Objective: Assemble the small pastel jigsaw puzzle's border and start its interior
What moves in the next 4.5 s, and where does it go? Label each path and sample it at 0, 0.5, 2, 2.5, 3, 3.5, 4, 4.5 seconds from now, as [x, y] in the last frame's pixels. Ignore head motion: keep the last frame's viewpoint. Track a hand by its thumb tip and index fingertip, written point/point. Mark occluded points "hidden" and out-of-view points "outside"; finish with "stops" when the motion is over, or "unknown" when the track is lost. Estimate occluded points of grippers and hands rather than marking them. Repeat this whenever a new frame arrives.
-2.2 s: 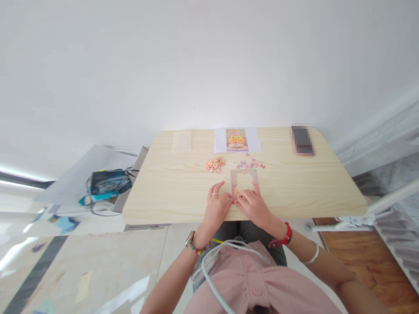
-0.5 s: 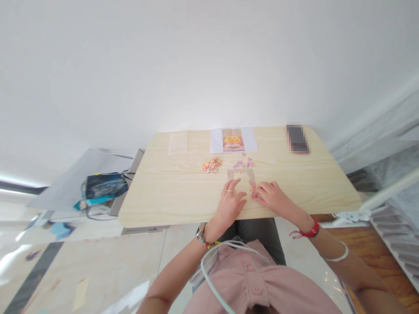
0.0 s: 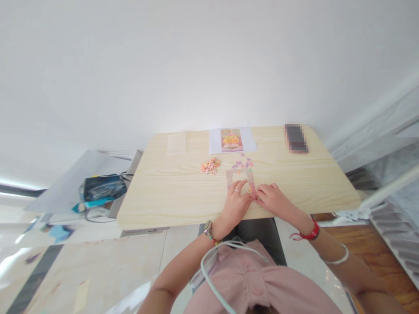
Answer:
pink puzzle piece: hidden hidden hidden [237, 164] [233, 171] [231, 179] [232, 199] [231, 204]
left hand: [250, 199]/[251, 200] [250, 198]/[251, 201] [223, 192]/[224, 189] [225, 184]/[226, 181] [233, 174]/[234, 178] [229, 177]/[232, 182] [231, 204]/[234, 200] [229, 207]/[231, 207]
right hand: [256, 199]/[257, 199] [256, 200]/[256, 202] [242, 166]/[243, 167] [240, 166]/[242, 166] [237, 174]/[238, 174] [236, 182]/[235, 178] [237, 203]/[237, 203] [235, 208]/[234, 207]

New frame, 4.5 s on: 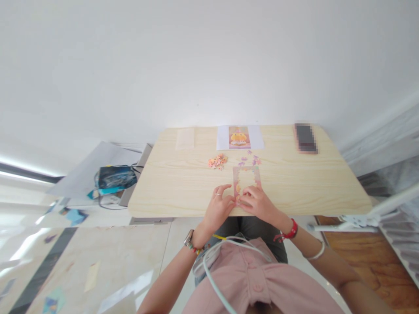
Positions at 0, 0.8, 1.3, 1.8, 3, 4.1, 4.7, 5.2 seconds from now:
pink puzzle piece: [258, 161] [258, 161] [258, 161] [258, 162] [246, 183] [256, 191] [260, 200] [261, 200]
left hand: [234, 203]/[236, 203] [236, 203]/[237, 203] [232, 198]/[233, 196] [230, 187]/[232, 185] [244, 184]/[245, 185] [252, 195]/[253, 191] [258, 203]/[257, 200] [258, 201]/[259, 201]
right hand: [241, 204]/[239, 203] [242, 205]/[239, 204] [259, 182]/[255, 182] [259, 164]/[259, 165] [250, 180]/[250, 183] [259, 194]/[256, 192] [263, 203]/[261, 201] [264, 203]/[262, 202]

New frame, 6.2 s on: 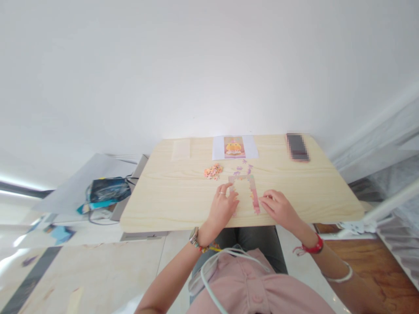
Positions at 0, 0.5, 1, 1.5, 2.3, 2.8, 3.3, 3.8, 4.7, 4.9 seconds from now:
purple corner puzzle piece: hidden [250, 166] [250, 166] [250, 166] [251, 179] [252, 196] [255, 200] [258, 212] stops
left hand: [236, 200]/[238, 196] [229, 193]/[230, 181] [228, 191]/[229, 181] [228, 188]/[228, 177] [227, 207]/[227, 195] [230, 197]/[232, 184] [232, 197]/[233, 185] [249, 221]/[258, 212] [249, 218]/[255, 204] [240, 211]/[245, 199]
right hand: [263, 203]/[259, 203] [256, 176]/[250, 172] [256, 188]/[249, 181] [257, 176]/[250, 172] [255, 179]/[252, 180] [254, 198]/[252, 196] [256, 201]/[255, 199] [259, 213]/[255, 208] [261, 187]/[257, 189] [254, 167]/[249, 167]

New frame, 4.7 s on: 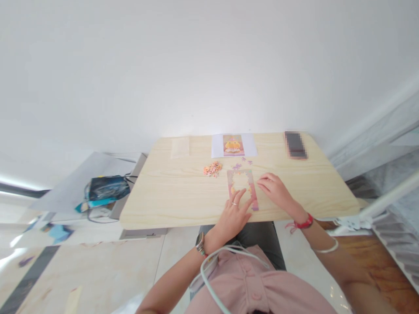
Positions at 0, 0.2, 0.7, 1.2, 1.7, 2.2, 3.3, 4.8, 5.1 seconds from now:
purple puzzle piece: hidden hidden hidden hidden hidden [244, 160] [241, 190] [251, 209] [251, 209]
left hand: [248, 215]/[254, 201] [240, 208]/[244, 196] [223, 201]/[226, 193] [223, 201]/[226, 192] [224, 201]/[227, 194] [226, 196]/[229, 188] [237, 190]/[238, 194] [248, 212]/[247, 209] [250, 213]/[248, 209]
right hand: [260, 185]/[256, 186] [253, 165]/[248, 165] [242, 166]/[237, 166] [241, 165]/[240, 167] [242, 165]/[241, 165] [245, 161]/[243, 160] [246, 191]/[243, 186] [256, 212]/[251, 208] [257, 211]/[251, 209]

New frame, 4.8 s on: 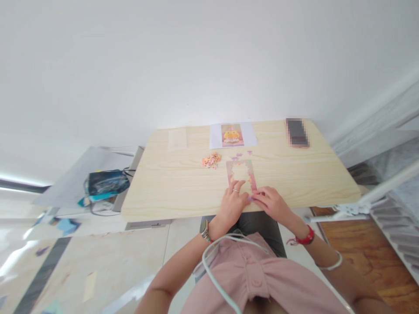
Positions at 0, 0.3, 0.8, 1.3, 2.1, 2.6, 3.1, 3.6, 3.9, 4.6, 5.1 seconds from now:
purple puzzle piece: [235, 158] [235, 158] [235, 158] [235, 158] [235, 158] [233, 158] [229, 158] [234, 174] [234, 188] [238, 185] [245, 198]
left hand: [248, 202]/[247, 199] [249, 203]/[248, 199] [248, 200]/[248, 202] [248, 202]/[248, 198] [231, 195]/[233, 189] [230, 196]/[231, 188] [224, 174]/[223, 169] [230, 176]/[232, 178] [233, 186]/[234, 190] [235, 188]/[236, 185] [240, 201]/[242, 200]
right hand: [256, 201]/[251, 198] [256, 201]/[251, 199] [255, 203]/[250, 201] [256, 197]/[252, 196] [243, 155]/[243, 155] [234, 159]/[235, 159] [229, 159]/[231, 159] [235, 171]/[232, 170] [236, 182]/[236, 186] [243, 187]/[242, 186] [252, 201]/[248, 201]

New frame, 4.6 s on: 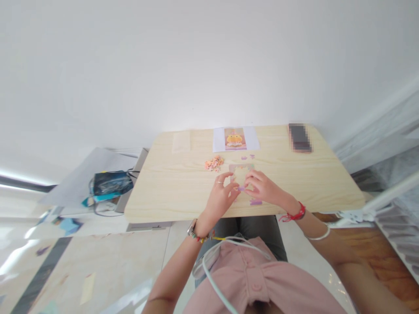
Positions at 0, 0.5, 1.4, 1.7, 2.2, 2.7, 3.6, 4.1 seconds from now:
purple puzzle piece: [242, 188] [248, 202] stops
left hand: [238, 192]/[239, 188] [243, 205]/[245, 203] [244, 204]/[245, 203] [241, 206]/[243, 206] [242, 206]/[244, 206] [242, 205]/[243, 205] [234, 198]/[236, 191] [222, 196]/[222, 189]
right hand: [246, 191]/[245, 189] [255, 205]/[251, 205] [254, 207]/[251, 207] [254, 208]/[252, 208] [254, 210]/[249, 206] [258, 205]/[253, 202] [262, 177]/[257, 177] [253, 158]/[252, 158]

